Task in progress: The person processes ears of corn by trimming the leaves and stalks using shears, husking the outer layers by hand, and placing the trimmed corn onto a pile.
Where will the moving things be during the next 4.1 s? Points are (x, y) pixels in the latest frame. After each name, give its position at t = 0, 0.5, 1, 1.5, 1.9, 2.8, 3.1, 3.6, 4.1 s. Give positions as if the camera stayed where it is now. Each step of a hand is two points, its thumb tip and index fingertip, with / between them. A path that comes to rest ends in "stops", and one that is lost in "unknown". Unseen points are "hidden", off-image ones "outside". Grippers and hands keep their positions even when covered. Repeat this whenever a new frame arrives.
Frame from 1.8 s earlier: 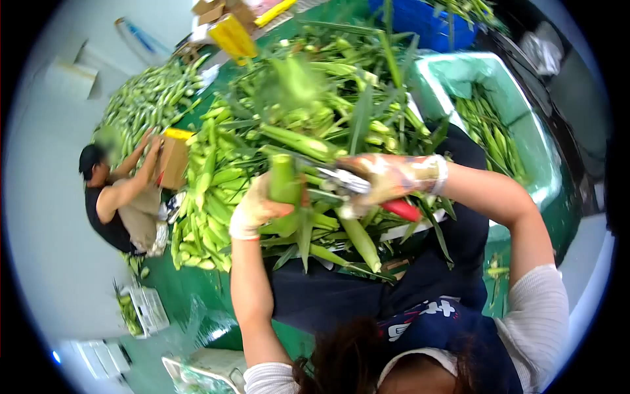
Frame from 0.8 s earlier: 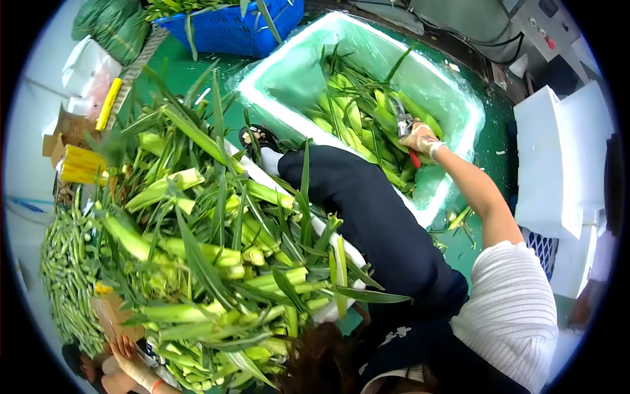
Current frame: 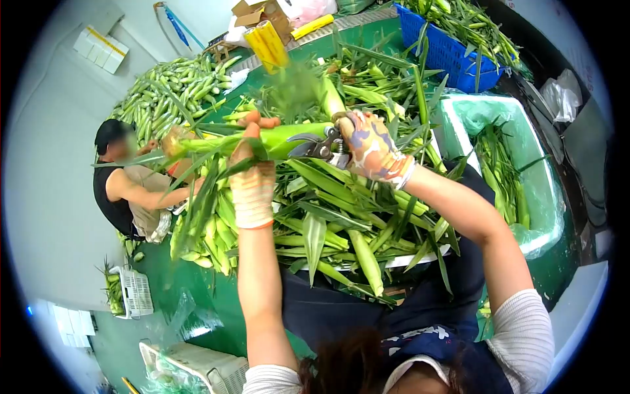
red-handled shears: (330, 148) (342, 183) (388, 200) (350, 164) (374, 212) (380, 169) (379, 153) (295, 79) (522, 178)
ear of corn: (276, 142) (259, 154) (250, 170) (275, 162) (322, 167) (334, 163) (295, 187) (240, 180) hidden
left hand: (244, 130)/(256, 115) (188, 168)/(203, 174) (178, 176)/(191, 185) (208, 155)/(232, 143) (302, 144)/(296, 141) (334, 174)/(321, 158) (300, 164)/(297, 147) (194, 170)/(205, 166) (213, 166)/(214, 167)
right hand: (343, 150)/(341, 122) (325, 197)/(330, 180) (376, 214)/(379, 196) (329, 185)/(344, 146) (356, 206)/(375, 183) (364, 192)/(368, 164) (361, 174)/(374, 177) (276, 112)/(291, 105) (511, 178)/(517, 181)

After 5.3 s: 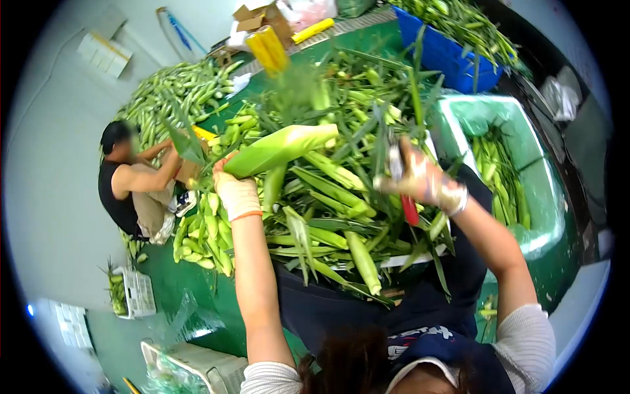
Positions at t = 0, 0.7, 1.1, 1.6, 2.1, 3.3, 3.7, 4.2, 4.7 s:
red-handled shears: (399, 172) (356, 173) (348, 134) (342, 198) (364, 195) (529, 167) (521, 204) (511, 185) (526, 178)
ear of corn: (274, 150) (269, 160) (287, 154) (294, 187) (301, 199) hidden hidden hidden hidden
ear of corn: hidden hidden hidden hidden hidden hidden (505, 232) (491, 172) (488, 155)
left hand: (220, 156)/(229, 152) (215, 170)/(222, 170) (225, 161)/(238, 162) (252, 142)/(260, 145) (317, 189)/(304, 162) (335, 142)/(327, 116) (392, 210)/(385, 198) (407, 208)/(406, 199) (410, 238)/(404, 232)
right hand: (375, 182)/(393, 141) (337, 178)/(341, 175) (329, 152)/(335, 135) (324, 215)/(340, 178) (351, 220)/(354, 182) (519, 164)/(527, 170) (521, 211)/(528, 208) (505, 183)/(508, 184) (515, 186)/(518, 172)

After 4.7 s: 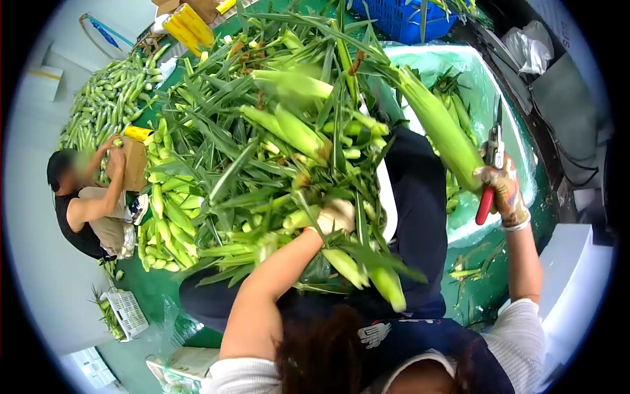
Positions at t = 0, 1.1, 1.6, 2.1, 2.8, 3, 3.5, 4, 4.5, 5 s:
red-handled shears: (493, 160) (397, 220) (313, 182) (315, 196) (265, 239) (219, 229) (218, 228) (253, 190) (207, 193) (259, 111)
ear of corn: (441, 128) (189, 187) (193, 195) (171, 196) (145, 198) (152, 199) (166, 195) (177, 209) (195, 231) (169, 219)
left hand: (356, 220)/(348, 213) (141, 179)/(149, 174) (142, 188)/(148, 184) (128, 208)/(141, 199) (120, 229)/(123, 214) (122, 228)/(128, 213) (125, 222)/(134, 206) (114, 213)/(133, 195) (138, 201)/(163, 184) (110, 207)/(127, 191)
right hand: (479, 169)/(482, 149) (375, 245)/(403, 204) (333, 188)/(326, 172) (325, 225)/(325, 177) (259, 258)/(256, 212) (207, 259)/(217, 205) (197, 253)/(209, 205) (234, 216)/(249, 185) (196, 215)/(206, 184) (259, 130)/(275, 109)

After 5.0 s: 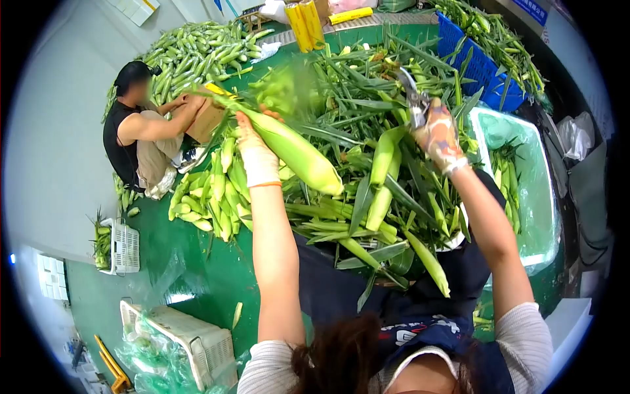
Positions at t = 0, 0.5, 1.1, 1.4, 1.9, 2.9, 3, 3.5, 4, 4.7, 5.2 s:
red-handled shears: (416, 104) (386, 181) (412, 177) (453, 187) (508, 220) (541, 181) (521, 145) (421, 147) (461, 154) (429, 147) (437, 161)
ear of corn: (295, 153) (359, 153) (352, 188) (321, 176) hidden hidden hidden hidden hidden hidden hidden
ear of corn: hidden hidden hidden hidden (517, 207) (531, 145) (502, 94) (378, 119) (382, 124) (399, 136) (384, 148)
left hand: (237, 110)/(264, 107) (354, 126)/(360, 128) (373, 163)/(374, 175) (324, 133)/(331, 139) (256, 127)/(253, 134) (421, 113)/(412, 105) (481, 110)/(470, 93) (382, 143)/(372, 118) (373, 140)/(374, 117) (375, 135)/(397, 117) (372, 148)/(403, 142)
right hand: (411, 117)/(427, 109) (362, 195)/(376, 165) (403, 201)/(399, 179) (447, 195)/(444, 205) (504, 218)/(507, 223) (525, 184)/(536, 173) (505, 155)/(520, 136) (422, 165)/(429, 126) (448, 167)/(457, 148) (422, 169)/(437, 139) (419, 177)/(430, 156)

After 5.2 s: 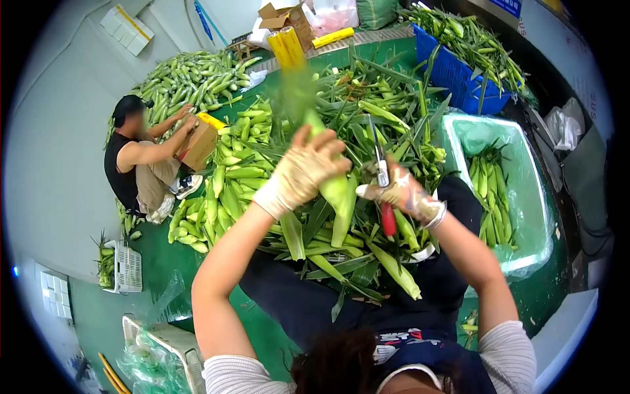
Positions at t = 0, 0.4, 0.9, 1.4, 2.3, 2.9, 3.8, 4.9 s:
red-handled shears: (382, 175) (369, 196) (373, 197) (373, 200) (508, 228) (509, 227) (381, 176) (350, 188)
ear of corn: (329, 169) (338, 177) (327, 166) (305, 186) hidden hidden hidden hidden
ear of corn: hidden hidden hidden hidden (485, 255) (488, 243) (323, 139) (323, 151)
left hand: (319, 170)/(346, 161) (333, 164)/(339, 157) (334, 190)/(321, 169) (311, 189)/(320, 169) (267, 122)/(266, 124) (336, 148)/(331, 130) (302, 169)/(297, 151) (329, 149)/(315, 139)
right hand: (361, 192)/(377, 171) (352, 214)/(349, 198) (358, 211)/(367, 178) (361, 225)/(359, 208) (502, 235)/(507, 237) (503, 228)/(505, 233) (373, 193)/(382, 168) (330, 203)/(352, 175)

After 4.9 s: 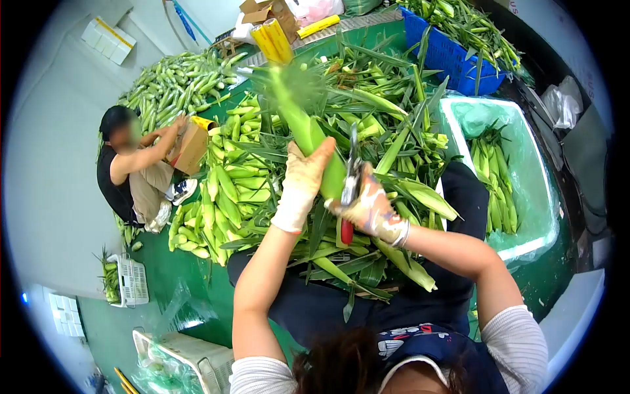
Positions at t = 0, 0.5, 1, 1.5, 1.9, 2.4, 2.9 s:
red-handled shears: (349, 185) (357, 156) (383, 182) (361, 137) (323, 140) (310, 144) (347, 164)
ear of corn: (317, 148) (307, 196) (289, 195) (292, 188) (310, 173) (292, 178) (252, 180)
left hand: (323, 145)/(308, 135) (314, 183)/(313, 166) (291, 193)/(309, 182) (303, 180)/(304, 164) (328, 175)/(312, 157) (287, 160)/(283, 158) (196, 175)/(205, 173)
right hand: (330, 204)/(351, 170) (348, 183)/(343, 166) (373, 206)/(378, 205) (338, 155)/(352, 140) (312, 163)/(322, 160) (296, 162)/(298, 157) (323, 182)/(320, 165)

